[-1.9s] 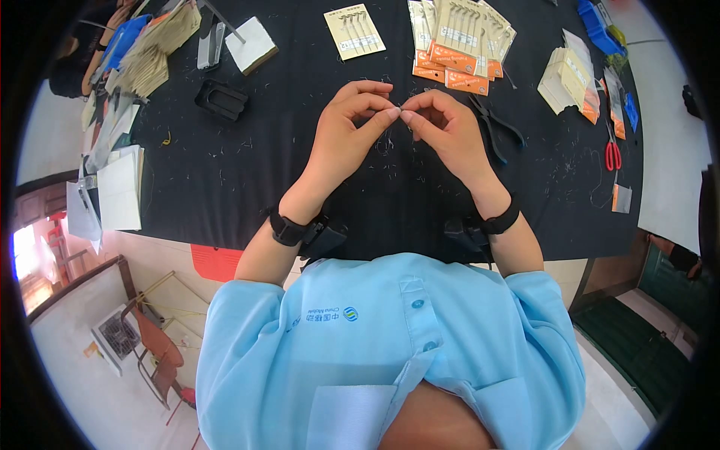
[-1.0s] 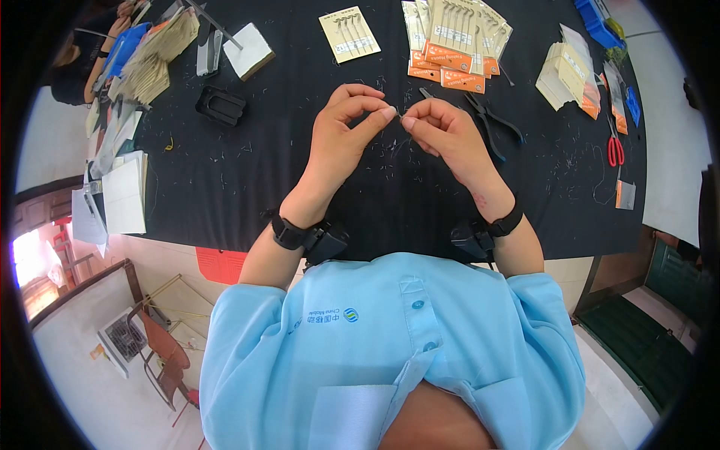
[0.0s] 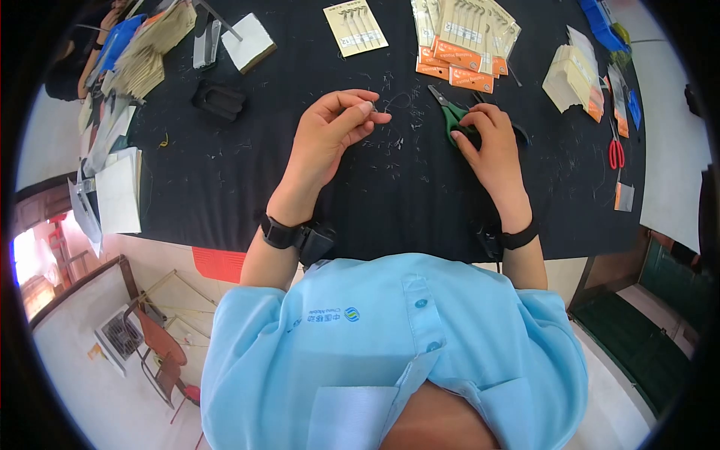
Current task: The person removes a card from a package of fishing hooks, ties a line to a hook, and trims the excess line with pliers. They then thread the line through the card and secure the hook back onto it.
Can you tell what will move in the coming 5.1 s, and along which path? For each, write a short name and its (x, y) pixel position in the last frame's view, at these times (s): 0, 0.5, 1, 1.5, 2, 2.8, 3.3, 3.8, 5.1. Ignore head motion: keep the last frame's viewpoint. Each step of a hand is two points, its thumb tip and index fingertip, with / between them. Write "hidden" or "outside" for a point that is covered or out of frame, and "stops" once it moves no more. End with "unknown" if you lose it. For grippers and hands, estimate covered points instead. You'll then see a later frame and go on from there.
green-handled scissors: (453, 112) (454, 112) (450, 110) (435, 145) (424, 153) (424, 152) (423, 151) (463, 121) (462, 132)
fishing hook with line: (372, 108) (375, 114) (380, 119) (386, 127) (388, 134) (389, 133) (389, 131) (382, 124) (351, 104)
left hand: (365, 102)/(369, 104) (365, 108)/(375, 110) (373, 115)/(384, 118) (379, 123)/(388, 127) (382, 130)/(395, 135) (382, 128)/(396, 135) (381, 126)/(396, 132) (376, 120)/(387, 124) (339, 96)/(352, 101)
right hand: (461, 132)/(469, 125) (466, 129)/(469, 113) (466, 124)/(459, 102) (433, 176)/(425, 126) (426, 182)/(408, 132) (426, 173)/(405, 131) (428, 166)/(406, 133) (469, 132)/(459, 101) (374, 149)/(371, 137)

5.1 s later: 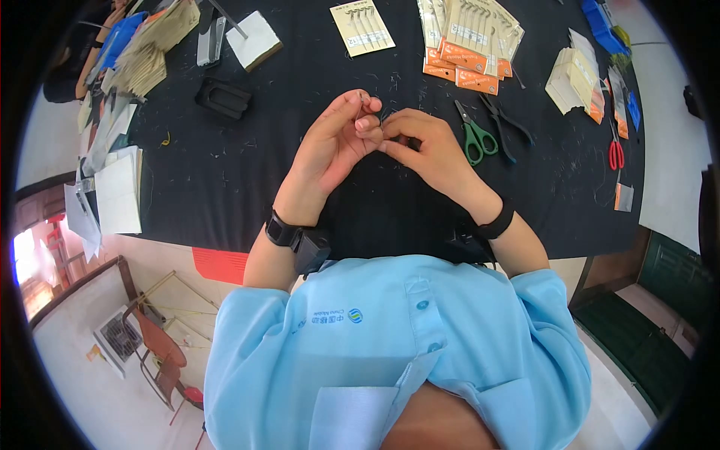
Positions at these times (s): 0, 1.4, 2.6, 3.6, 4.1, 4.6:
green-handled scissors: (475, 133) (475, 133) (475, 133) (470, 133) (468, 125) (442, 157)
fishing hook with line: (362, 103) (350, 94) (402, 133) (406, 132) stops
left hand: (351, 95)/(364, 101) (339, 89)/(350, 88) (398, 127)/(403, 128) (403, 135)/(404, 134) stops
right hand: (384, 149)/(381, 137) (466, 119)/(464, 109) (407, 159)/(404, 150) (479, 144)/(481, 131) (478, 139)/(480, 117) (444, 176)/(439, 147)

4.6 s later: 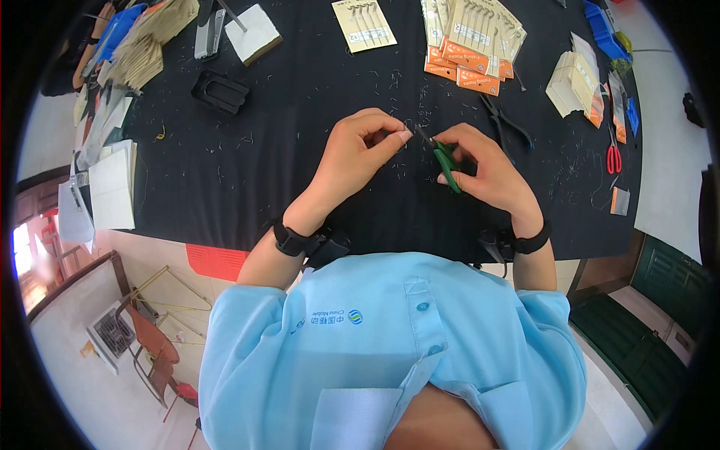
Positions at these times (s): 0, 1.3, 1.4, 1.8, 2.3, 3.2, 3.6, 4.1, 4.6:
green-handled scissors: (442, 157) (439, 156) (439, 156) (440, 153) (471, 141) (494, 146) (509, 150) stops
fishing hook with line: (409, 134) (409, 136) (409, 136) (409, 134) (407, 126) (430, 127) (459, 115) (506, 119) (511, 120)
left hand: (404, 138)/(403, 137) (404, 140)/(404, 138) (404, 140)/(404, 138) (404, 140)/(404, 138) (405, 131)/(407, 129) (420, 129)/(426, 125) (411, 120)/(420, 99) (329, 89)/(333, 72) (297, 82)/(298, 68)
right hand: (443, 177)/(439, 147) (448, 170)/(433, 144) (448, 171)/(432, 145) (446, 172)/(437, 145) (477, 143)/(477, 132) (440, 136)/(449, 125) (473, 118)/(469, 113) (521, 111)/(512, 109) (524, 114)/(516, 107)

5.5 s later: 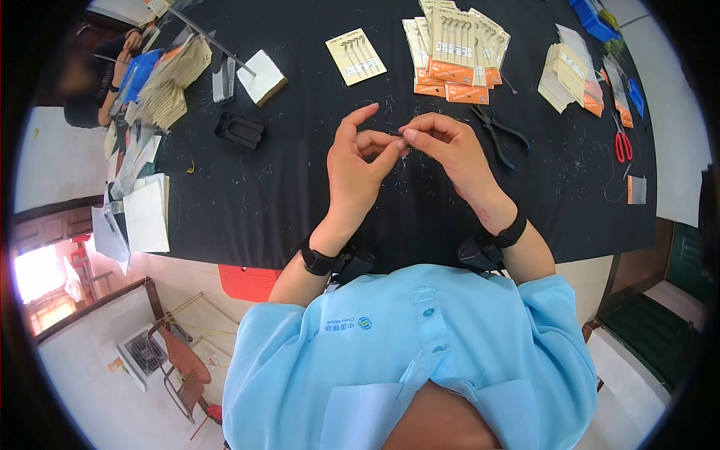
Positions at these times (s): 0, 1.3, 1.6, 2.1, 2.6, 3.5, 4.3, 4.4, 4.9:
fishing hook with line: (404, 137) (411, 143) (405, 141) (406, 137) (403, 136) (406, 137) (429, 144) (442, 149) (446, 150)
left hand: (398, 144)/(376, 111) (404, 147)/(406, 143) (395, 141)/(398, 136) (398, 139)/(398, 140) (394, 133)/(398, 139) (397, 137)/(399, 134) (335, 58)/(329, 46) (335, 51)/(328, 37) (331, 49)/(326, 41)
right hand: (411, 134)/(404, 132) (419, 137)/(410, 146) (420, 139)/(406, 144) (415, 140)/(412, 138) (410, 140)/(410, 140) (416, 137)/(408, 141) (439, 145)/(434, 149) (449, 148)/(443, 152) (453, 152)/(448, 156)

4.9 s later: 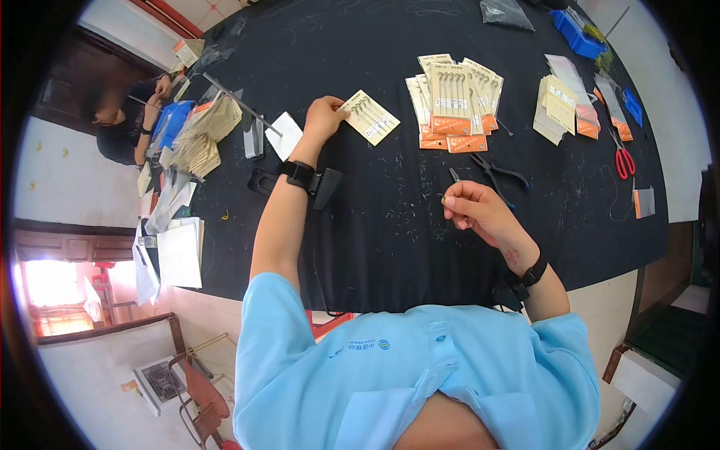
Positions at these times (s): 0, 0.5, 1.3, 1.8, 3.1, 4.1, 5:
fishing hook with line: (443, 199) (426, 187) (410, 192) (408, 193) stops
cream card of fishing hooks: (369, 118) (377, 130) (410, 173) (408, 176) stops
left hand: (346, 112)/(342, 104) (342, 137)/(343, 132) (386, 190)/(385, 183) (386, 191)/(385, 184) (389, 195)/(386, 179) stops
right hand: (449, 200)/(446, 203) (434, 189)/(427, 192) (417, 195)/(408, 195) (416, 195)/(409, 197) (416, 192)/(412, 196) (416, 193)/(411, 195) (411, 196)/(408, 198)

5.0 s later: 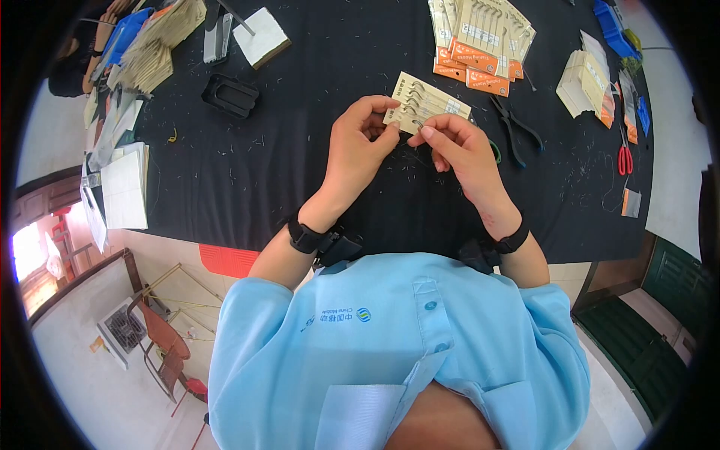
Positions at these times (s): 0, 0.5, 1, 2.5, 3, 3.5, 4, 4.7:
fishing hook with line: (419, 126) (418, 126) (418, 126) (413, 128) (414, 127) (406, 125) (398, 119) (383, 111)
cream card of fishing hooks: (428, 109) (427, 110) hidden (428, 114) (424, 112) (420, 110) (414, 104) (403, 101)
right hand: (429, 129)/(422, 130) (428, 128)/(422, 131) (428, 128)/(422, 131) (419, 130)/(419, 134) (420, 130)/(419, 135) (429, 138)/(430, 139) (435, 140)/(438, 139) (438, 141)/(441, 141)

